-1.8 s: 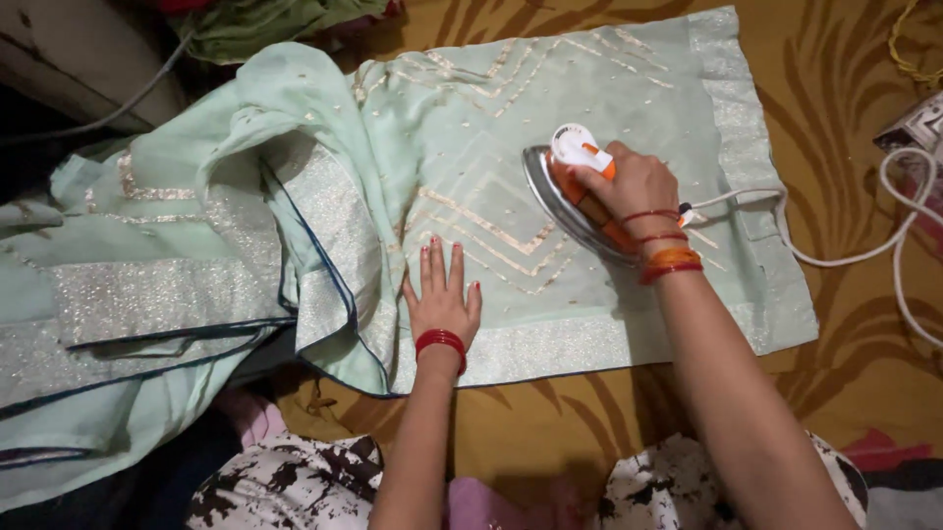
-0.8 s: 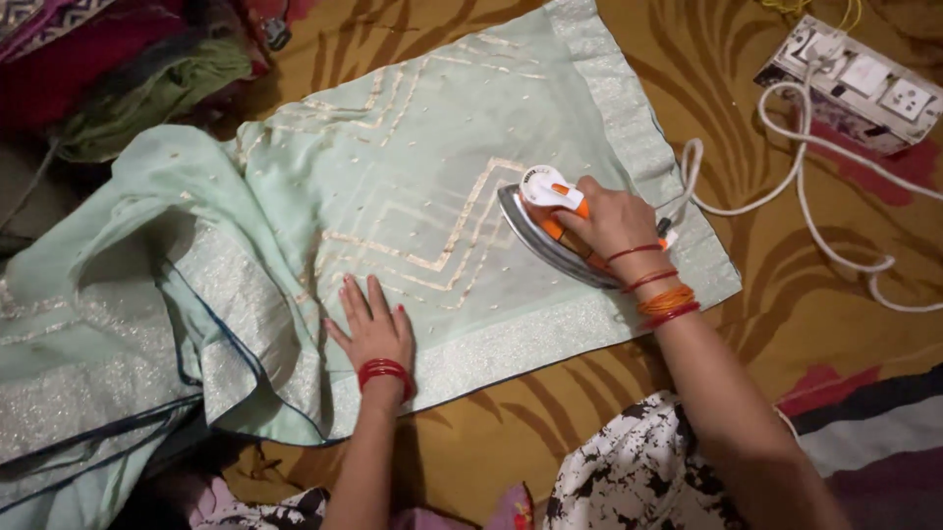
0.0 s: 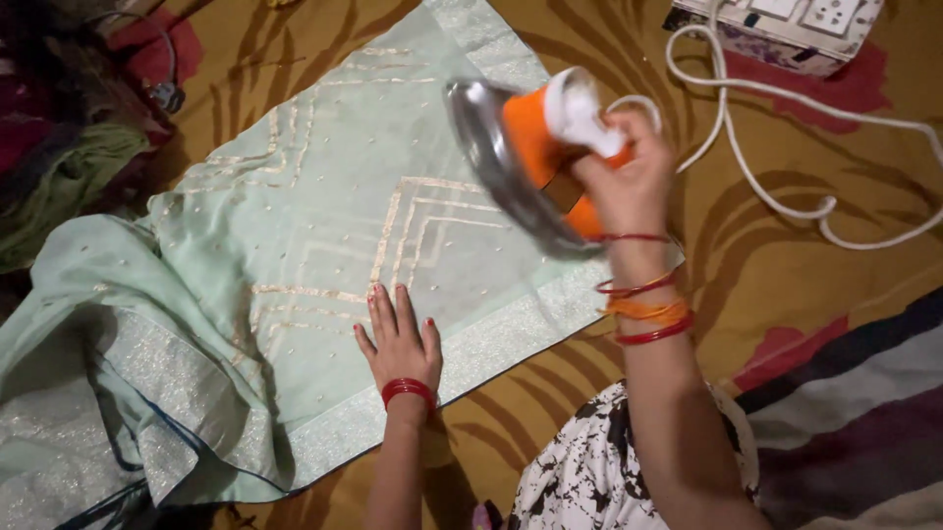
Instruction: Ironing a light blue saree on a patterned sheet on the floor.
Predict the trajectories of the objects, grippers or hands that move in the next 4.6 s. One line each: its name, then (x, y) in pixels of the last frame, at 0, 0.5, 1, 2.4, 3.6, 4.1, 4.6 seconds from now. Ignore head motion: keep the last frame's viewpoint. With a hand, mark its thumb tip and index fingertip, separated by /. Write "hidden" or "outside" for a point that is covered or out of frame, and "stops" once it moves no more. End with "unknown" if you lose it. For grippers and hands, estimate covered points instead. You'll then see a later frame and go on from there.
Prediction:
orange and white electric iron: (538, 155) (745, 72) (786, 60) (688, 92) (676, 80) stops
light blue saree with silver border: (309, 280) (309, 280) (309, 280) (309, 280) (276, 283) stops
left hand: (427, 323)/(398, 285) (424, 321)/(394, 284) (518, 242)/(488, 204) (438, 378)/(408, 336) (400, 414)/(394, 394) (395, 407)/(392, 394) (386, 391)/(375, 384)
right hand: (579, 158)/(595, 121) (742, 109)/(782, 78) (753, 109)/(835, 62) (672, 135)/(709, 102) (441, 365)/(435, 360) (435, 393)/(427, 387) (414, 401)/(405, 392)

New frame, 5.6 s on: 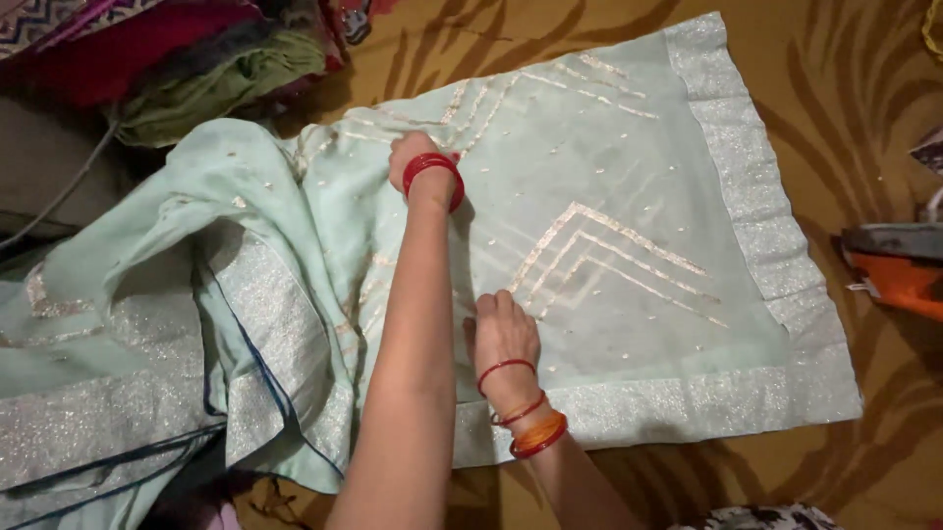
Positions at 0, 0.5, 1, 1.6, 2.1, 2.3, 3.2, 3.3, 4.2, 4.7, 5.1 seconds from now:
light blue saree with silver border: (457, 272) (450, 275) (456, 236) (535, 213) (472, 222) (446, 250) (373, 244) (363, 242) (406, 239) (408, 228) (371, 221)
left hand: (454, 159)/(421, 146) (456, 115)/(435, 118) (615, 64)/(616, 55) (698, 163)/(709, 105) (554, 355)/(569, 286) (512, 331)/(534, 293) (376, 305)/(378, 294) (338, 305)/(341, 296) (499, 248)/(490, 250) (480, 195)/(462, 197) (309, 216)/(306, 197)
right hand: (474, 322)/(482, 314) (519, 305)/(526, 303) (685, 289)/(683, 271) (764, 279)/(771, 245) (846, 313)/(835, 269) (665, 342)/(663, 327) (601, 382)/(600, 376) (619, 368)/(616, 362) (635, 357)/(633, 345) (642, 372)/(638, 361) (651, 363)/(652, 355)

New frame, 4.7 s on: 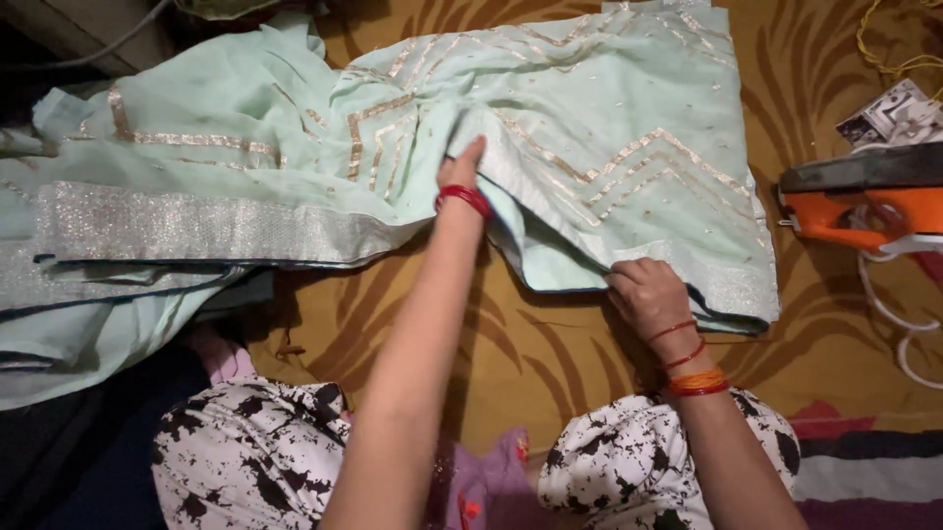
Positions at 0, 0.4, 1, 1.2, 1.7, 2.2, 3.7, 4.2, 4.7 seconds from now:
light blue saree with silver border: (413, 155) (384, 133) (328, 189) (298, 141) (331, 230) (328, 251) (362, 249) (352, 225) (373, 241)
left hand: (481, 138)/(460, 144) (327, 117)/(324, 103) (244, 156)/(241, 155) outside/(72, 1) (250, 328)/(209, 318) (293, 386)/(293, 309) outside (320, 96)/(323, 96) (350, 105)/(342, 120)
right hand: (613, 291)/(611, 280) (621, 285)/(622, 276) (668, 265)/(673, 249) (757, 261)/(758, 252) (640, 355)/(635, 348) (615, 386)/(608, 372) (360, 396)/(342, 388) (383, 216)/(381, 190) (419, 153)/(420, 117)

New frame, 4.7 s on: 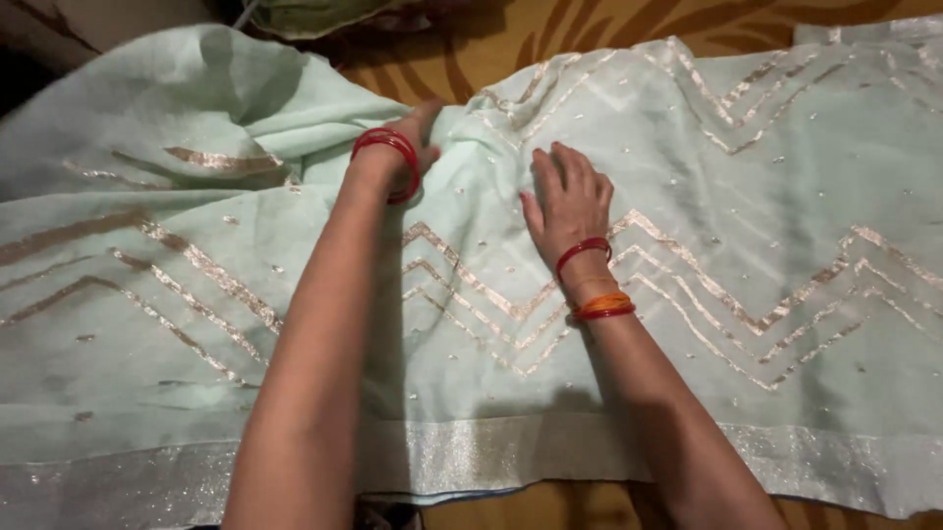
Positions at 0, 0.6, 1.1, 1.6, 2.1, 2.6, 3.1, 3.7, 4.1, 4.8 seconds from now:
light blue saree with silver border: (457, 280) (465, 270) (495, 267) (509, 254) (475, 261) stops
left hand: (447, 117)/(434, 125) (406, 94)/(410, 89) (468, 155)/(451, 118) (479, 148)/(475, 92) (568, 236)/(557, 180) (575, 320)/(556, 267) (477, 359)/(452, 313) (572, 408)/(548, 357) (569, 403)/(549, 354) (622, 383)/(609, 329)
right hand: (529, 195)/(539, 151) (534, 195)/(537, 161) (553, 213)/(556, 172) (805, 52)/(810, 52) (609, 253)/(625, 190) (622, 306)/(661, 250) (764, 364)/(819, 320) (697, 403)/(741, 355) (806, 389)/(878, 359) outside

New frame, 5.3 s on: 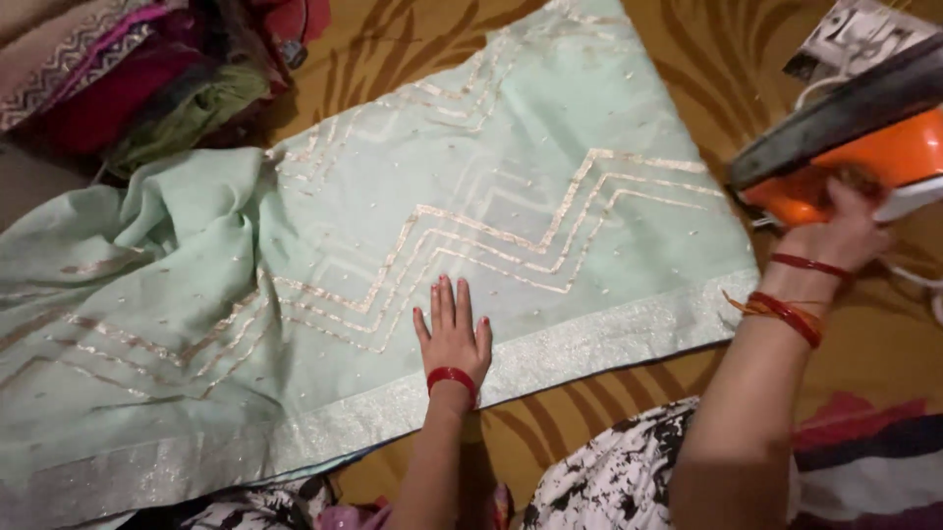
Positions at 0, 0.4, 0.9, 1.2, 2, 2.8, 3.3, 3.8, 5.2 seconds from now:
orange and white electric iron: (847, 147) (790, 229) (391, 356) (355, 315) (390, 274) (416, 280) (420, 221) (406, 278) (376, 225)
left hand: (482, 323)/(457, 282) (475, 328)/(450, 286) (365, 347)/(324, 323) (356, 346)/(317, 320) (363, 346)/(322, 321) (363, 347)/(322, 321) (363, 343)/(324, 316) (362, 343)/(322, 316) (372, 345)/(333, 318)
right hand: (833, 180)/(871, 159) (797, 240)/(799, 209) (436, 336)/(444, 302) (395, 282)/(418, 255) (417, 223)/(452, 210) (445, 231)/(478, 213) (439, 171)/(477, 158) (429, 231)/(466, 217) (388, 182)/(423, 158)

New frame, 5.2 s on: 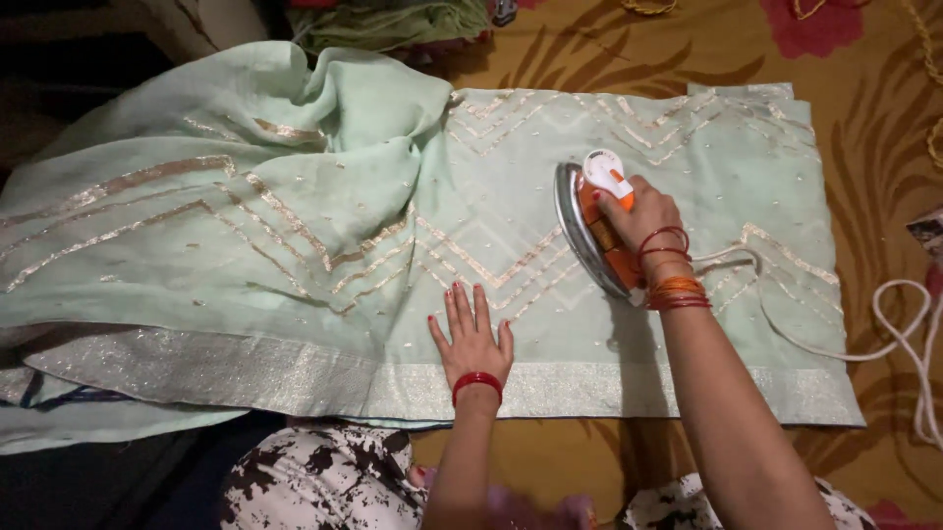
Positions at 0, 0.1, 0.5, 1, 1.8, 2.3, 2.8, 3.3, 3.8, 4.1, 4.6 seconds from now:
orange and white electric iron: (601, 228) (589, 239) (570, 284) (562, 229) (530, 229) (532, 296) (613, 364) (604, 324) (652, 409) (629, 382) (606, 389)
left hand: (501, 324)/(473, 286) (497, 323)/(469, 285) (491, 323)/(463, 284) (494, 324)/(466, 286) (495, 319)/(465, 280) (476, 342)/(449, 299) (479, 361)/(438, 310) (483, 377)/(431, 310) stops
right hand: (596, 197)/(624, 191) (590, 208)/(617, 197) (559, 272)/(580, 256) (556, 204)/(583, 194) (519, 204)/(545, 194) (520, 285)/(539, 264) (608, 358)/(629, 336) (610, 307)/(638, 294) (664, 426)/(660, 385) (631, 385)/(643, 357) (604, 402)/(610, 358)

